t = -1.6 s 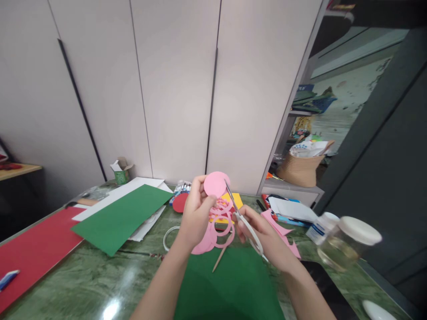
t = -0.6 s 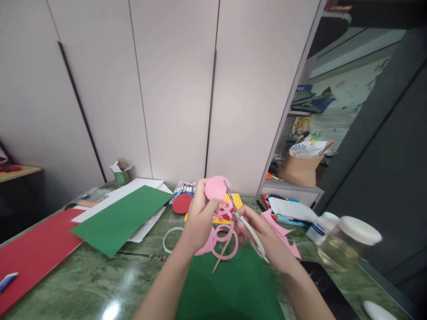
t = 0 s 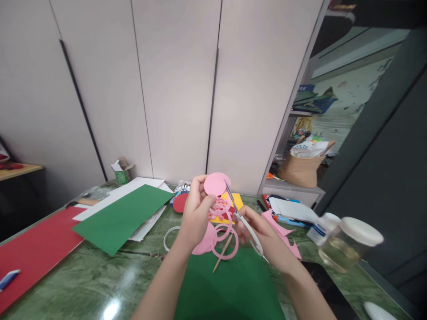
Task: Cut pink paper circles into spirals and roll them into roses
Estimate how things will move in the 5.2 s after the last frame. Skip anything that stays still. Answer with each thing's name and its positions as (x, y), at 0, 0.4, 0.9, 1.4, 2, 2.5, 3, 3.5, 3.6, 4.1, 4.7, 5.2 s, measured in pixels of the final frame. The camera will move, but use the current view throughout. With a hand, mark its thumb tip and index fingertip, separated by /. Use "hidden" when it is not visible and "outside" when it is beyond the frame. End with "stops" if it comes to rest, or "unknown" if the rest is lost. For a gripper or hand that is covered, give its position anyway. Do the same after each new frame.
left hand: (215, 195)/(215, 183) (214, 190)/(212, 181) (218, 192)/(217, 183) (217, 190)/(214, 179) (212, 187)/(210, 179) (224, 191)/(219, 182) (221, 190)/(215, 179) (217, 188)/(211, 178) (216, 187)/(211, 178) (215, 187)/(211, 178) (217, 189)/(214, 179) (212, 187)/(208, 177)

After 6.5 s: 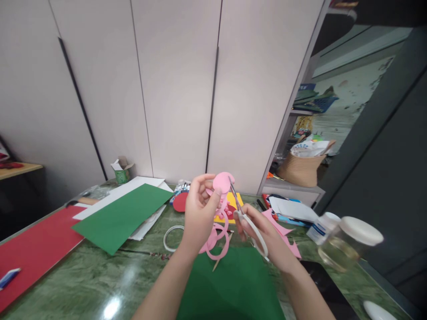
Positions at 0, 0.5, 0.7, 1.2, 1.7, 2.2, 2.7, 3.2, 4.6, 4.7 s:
left hand: (221, 187)/(216, 179) (216, 186)/(211, 177) (214, 185)/(209, 176) (215, 185)/(212, 178) (218, 188)/(214, 178) (216, 187)/(213, 177) (212, 185)/(208, 176) stops

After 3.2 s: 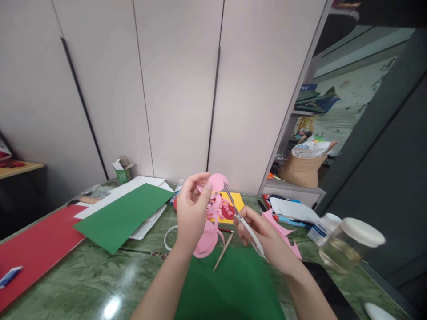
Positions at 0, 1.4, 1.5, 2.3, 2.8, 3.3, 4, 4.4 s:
left hand: (211, 183)/(209, 176) (212, 186)/(211, 177) (212, 186)/(211, 178) (221, 188)/(218, 178) (214, 186)/(210, 176) (210, 184)/(206, 175) (219, 190)/(218, 180) (216, 187)/(217, 177)

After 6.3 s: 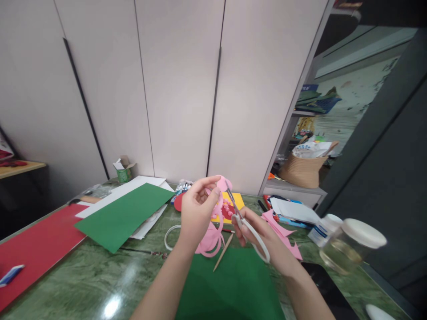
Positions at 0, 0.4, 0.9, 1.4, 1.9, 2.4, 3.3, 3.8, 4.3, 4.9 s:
pink paper circle spiral: (222, 185) (224, 186) (223, 186) (223, 186) (221, 187) (220, 188) (229, 196) (228, 196) (225, 201) (224, 201)
white-handled scissors: (243, 220) (243, 220) (244, 222) (243, 222) (243, 223) (243, 223) (260, 211) (251, 216) (250, 226) (249, 236)
left hand: (219, 189)/(218, 179) (220, 189)/(220, 180) (218, 190)/(221, 180) (218, 189)/(220, 179) (216, 187)/(218, 178) (214, 187)/(217, 178) (224, 192)/(226, 186) (224, 189)/(223, 183) (220, 186)/(218, 180) (220, 186)/(217, 180)
right hand: (239, 224)/(241, 230) (240, 223)/(241, 230) (240, 224)/(243, 231) (240, 225)/(242, 231) (240, 227)/(243, 232) (239, 227)/(242, 234) (256, 220)/(255, 221) (251, 219)/(251, 221) unknown

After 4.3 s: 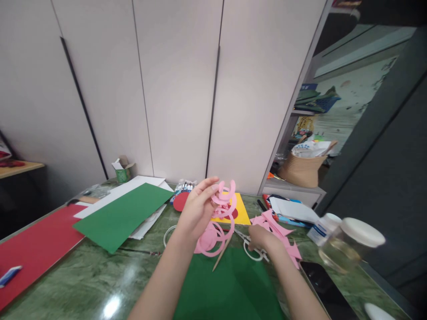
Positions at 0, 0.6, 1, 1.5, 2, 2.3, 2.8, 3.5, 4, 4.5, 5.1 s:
pink paper circle spiral: (224, 201) (223, 201) (226, 202) (232, 214) (232, 216) (229, 214) (239, 215) (237, 222) (237, 222) (231, 214) (231, 219)
white-handled scissors: (249, 225) (248, 236) (247, 242) stops
left hand: (219, 185)/(217, 179) (218, 185)/(216, 179) (226, 191)/(224, 185) (238, 205)/(240, 200) (238, 206)/(241, 200) (234, 200)/(234, 194) (240, 198)/(242, 199) (243, 221)/(244, 213) (241, 220)/(244, 213) (233, 210)/(232, 199) (233, 205)/(234, 199)

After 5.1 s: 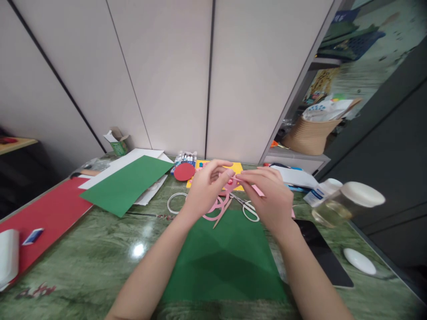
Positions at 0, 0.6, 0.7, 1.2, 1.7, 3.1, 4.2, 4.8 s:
pink paper circle spiral: (230, 185) (235, 183) (235, 182) (237, 183) (234, 178) (236, 188) (238, 182) (241, 177)
left hand: (233, 171)/(234, 166) (234, 180)/(231, 172) (233, 180)/(229, 171) (235, 183)/(239, 175) (231, 175)/(233, 169) (237, 182)/(239, 180) (221, 177)/(224, 165) (234, 171)/(231, 158)
right hand: (242, 182)/(234, 179) (241, 181)/(241, 167) (242, 181)/(240, 167) (244, 178)/(244, 170) (241, 189)/(234, 173) (243, 181)/(242, 180) (246, 176)/(243, 167) (254, 172)/(248, 166)

